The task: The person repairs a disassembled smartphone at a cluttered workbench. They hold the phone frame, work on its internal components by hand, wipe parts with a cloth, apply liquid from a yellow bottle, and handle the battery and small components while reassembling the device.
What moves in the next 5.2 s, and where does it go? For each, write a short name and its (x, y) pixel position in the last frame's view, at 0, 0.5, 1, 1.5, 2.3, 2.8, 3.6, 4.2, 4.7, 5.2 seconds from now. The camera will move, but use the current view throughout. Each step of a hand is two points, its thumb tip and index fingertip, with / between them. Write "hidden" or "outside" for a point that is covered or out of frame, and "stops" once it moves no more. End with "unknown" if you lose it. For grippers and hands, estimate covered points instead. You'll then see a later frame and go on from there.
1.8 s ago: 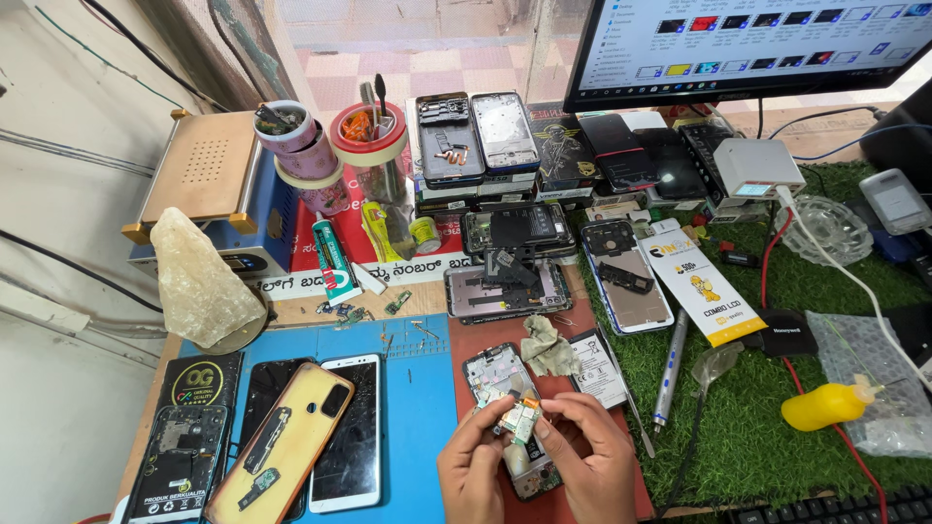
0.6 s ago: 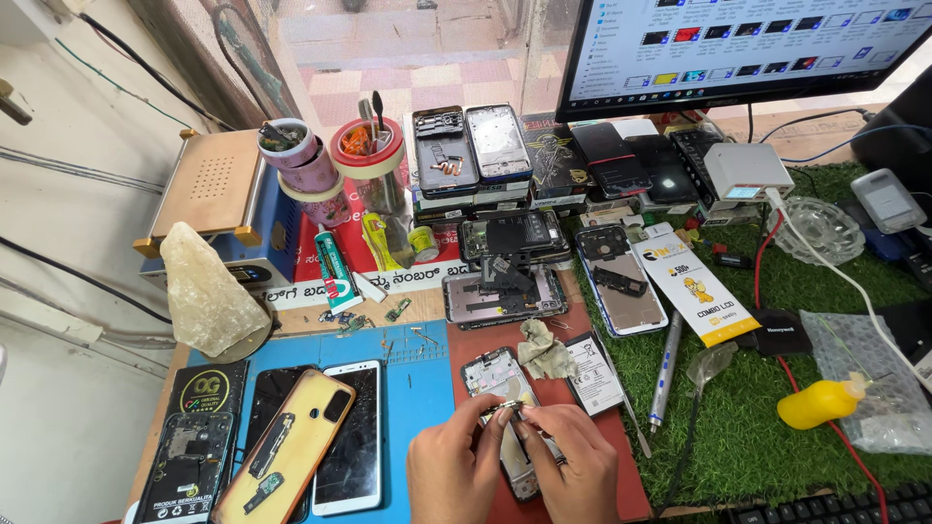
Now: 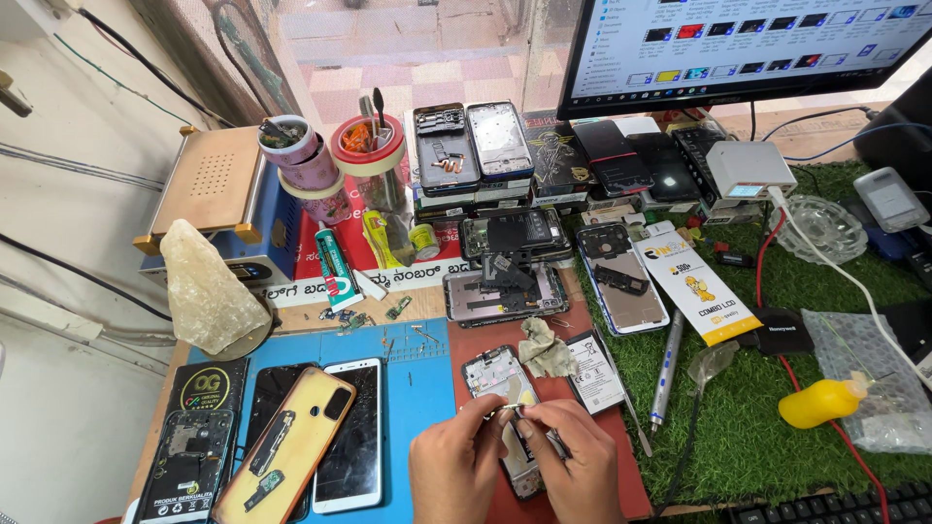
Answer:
small green phone circuit board: (508, 409) (509, 406) (509, 409) (510, 408) (508, 406) (506, 406) (505, 407) (501, 400) (496, 394) (505, 405)
left hand: (507, 414)/(502, 405) (507, 412)/(503, 400) (508, 415)/(503, 406) (507, 417)/(504, 406) (503, 415)/(500, 407) (503, 411)/(498, 402) (500, 415)/(495, 405) (491, 411)/(480, 397) (496, 400)/(494, 404) (508, 418)/(498, 413)
right hand: (525, 425)/(531, 409) (528, 423)/(534, 407) (528, 425)/(530, 407) (531, 419)/(533, 409) (530, 417)/(530, 407) (529, 425)/(527, 407) (528, 417)/(527, 407) (532, 415)/(529, 403) stops

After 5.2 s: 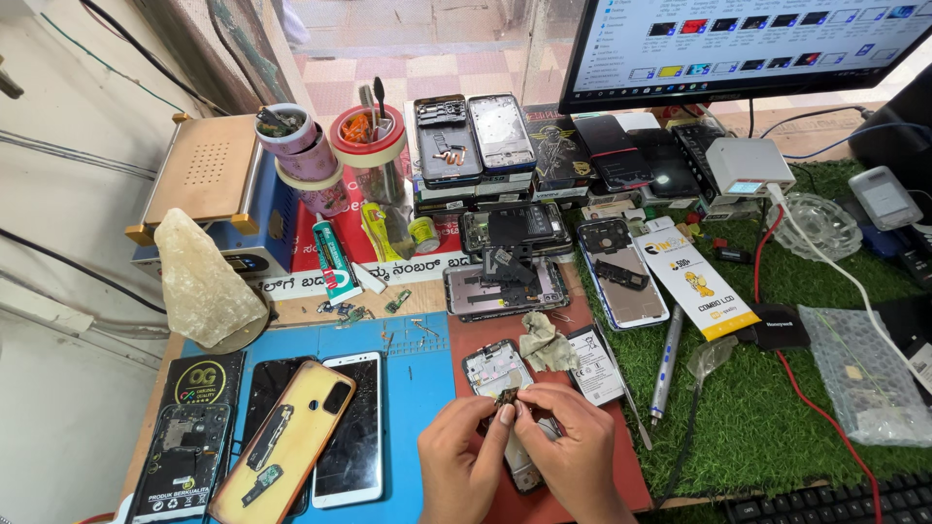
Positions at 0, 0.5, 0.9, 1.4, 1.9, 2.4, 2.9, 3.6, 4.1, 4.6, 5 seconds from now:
small green phone circuit board: (504, 399) (506, 402) (508, 401) (508, 401) (491, 396) (497, 407) (482, 392) (456, 382) (464, 380) stops
left hand: (507, 412)/(497, 408) (508, 415)/(498, 410) (511, 417)/(502, 410) (510, 414)/(499, 409) (489, 407)/(476, 397) (495, 423)/(494, 396) (500, 420)/(503, 392) (479, 405)/(474, 394) (488, 406)/(484, 392) stops
right hand: (520, 409)/(526, 391) (520, 411)/(526, 393) (523, 411)/(530, 394) (528, 407)/(535, 392) (524, 401)/(530, 388) (537, 409)/(543, 398) (539, 416)/(537, 407) (517, 386)/(523, 378) (525, 385)/(533, 379) (516, 394)/(524, 385) (513, 386)/(513, 371)

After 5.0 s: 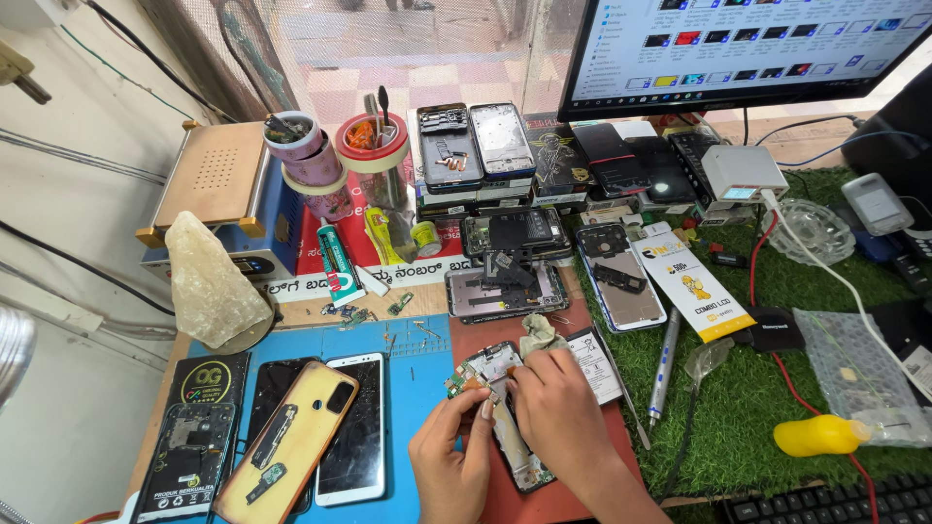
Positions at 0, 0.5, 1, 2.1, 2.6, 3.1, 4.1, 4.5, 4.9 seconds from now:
small green phone circuit board: (465, 381) (469, 384) (482, 391) (488, 407) stops
left hand: (489, 407)/(486, 394) (492, 409)/(488, 394) (499, 423)/(508, 409) (521, 432)/(509, 414) (522, 431)/(509, 412) (523, 433)/(509, 413) (514, 430)/(506, 414) stops
right hand: (513, 388)/(513, 373) (523, 392)/(524, 388) (541, 399)/(535, 387) (539, 416)/(539, 403) (534, 415)/(531, 399) (538, 423)/(533, 401) (532, 429)/(531, 411) stops

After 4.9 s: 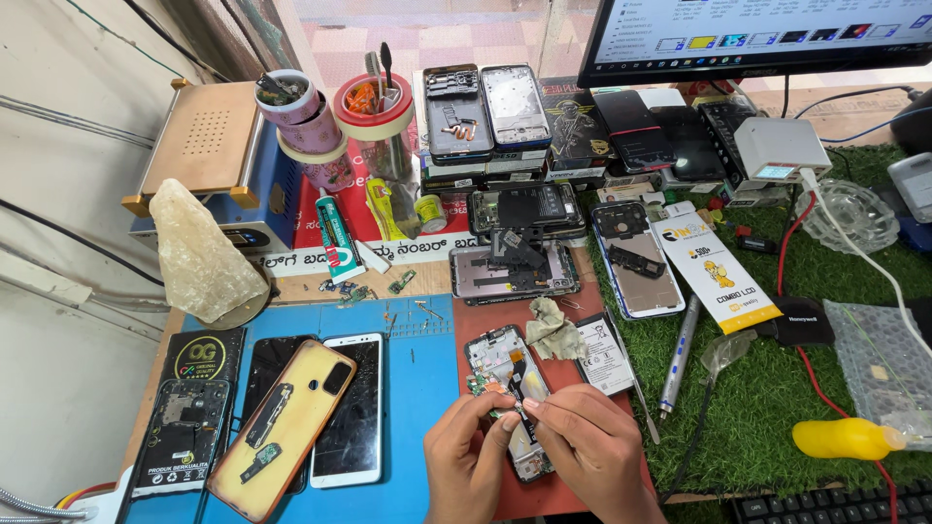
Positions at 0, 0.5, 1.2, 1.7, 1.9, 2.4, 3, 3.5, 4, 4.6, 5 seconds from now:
small green phone circuit board: (491, 389) (491, 389) (491, 395) (494, 401) (495, 399) (498, 389) (491, 386) (490, 361) (512, 260) (505, 289) (515, 289)
left hand: (515, 415)/(508, 399) (515, 415)/(507, 399) (515, 418)/(510, 406) (518, 421)/(511, 412) (518, 420)/(511, 410) (514, 419)/(510, 405) (510, 416)/(510, 403) (507, 400)/(504, 380) (527, 284)/(464, 227) (520, 282)/(482, 274) (527, 281)/(505, 276)
right hand: (535, 414)/(534, 398) (534, 416)/(535, 400) (527, 424)/(534, 411) (525, 430)/(536, 417) (525, 427)/(534, 417) (523, 420)/(533, 410) (526, 416)/(533, 403) (568, 432)/(539, 416) (535, 385)/(531, 394) (548, 365)/(542, 349) (553, 350)/(545, 340)

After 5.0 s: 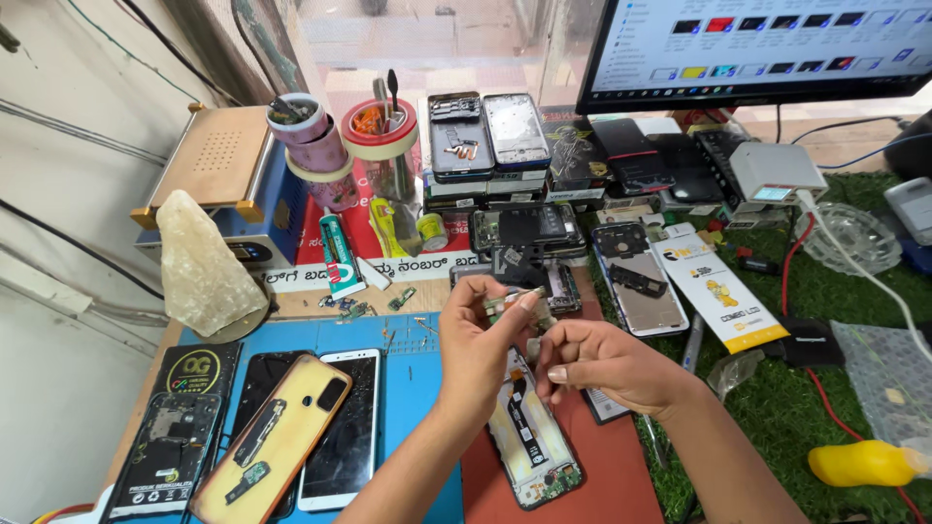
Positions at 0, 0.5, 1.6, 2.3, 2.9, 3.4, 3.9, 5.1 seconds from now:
small green phone circuit board: (515, 307) (514, 346) (510, 350) (520, 361) (522, 358) (521, 360) (526, 362) (520, 355)
left hand: (528, 299)/(506, 294) (530, 341)/(526, 329) (520, 341)/(515, 335) (534, 358)/(530, 350) (541, 364)/(537, 351) (541, 366)/(538, 350) (544, 370)/(538, 350) (545, 364)/(515, 325)
right hand: (555, 372)/(546, 361) (561, 374)/(552, 361) (569, 375)/(560, 361) (563, 362)/(562, 343) (561, 374)/(559, 343) stops

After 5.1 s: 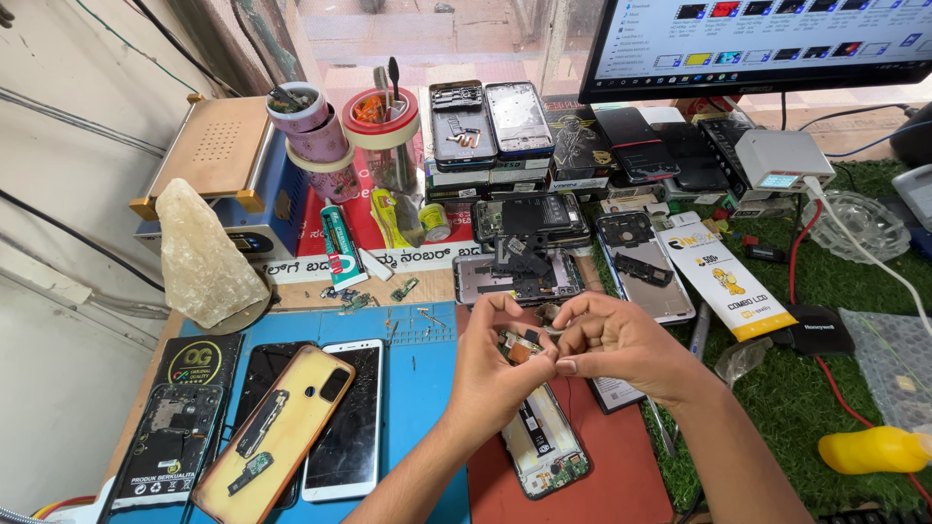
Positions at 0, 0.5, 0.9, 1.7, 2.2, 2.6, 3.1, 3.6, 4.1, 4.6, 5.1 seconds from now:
left hand: (550, 355)/(519, 316) (547, 347)/(510, 311) (540, 337)/(520, 304) (532, 334)/(515, 304) (533, 334)/(518, 303) (534, 338)/(522, 305) (541, 345)/(531, 308) (547, 353)/(534, 310) (545, 352)/(530, 312) (545, 353)/(530, 312) (552, 360)/(531, 324)
right hand: (568, 368)/(559, 331) (569, 360)/(559, 364) (565, 354)/(560, 357) (569, 357)/(557, 362) (571, 361)/(563, 360) (568, 363)/(562, 361) (570, 367)/(565, 362) (571, 367)/(566, 363) (571, 365)/(564, 362) (569, 364)/(564, 363) (564, 369)/(558, 368)

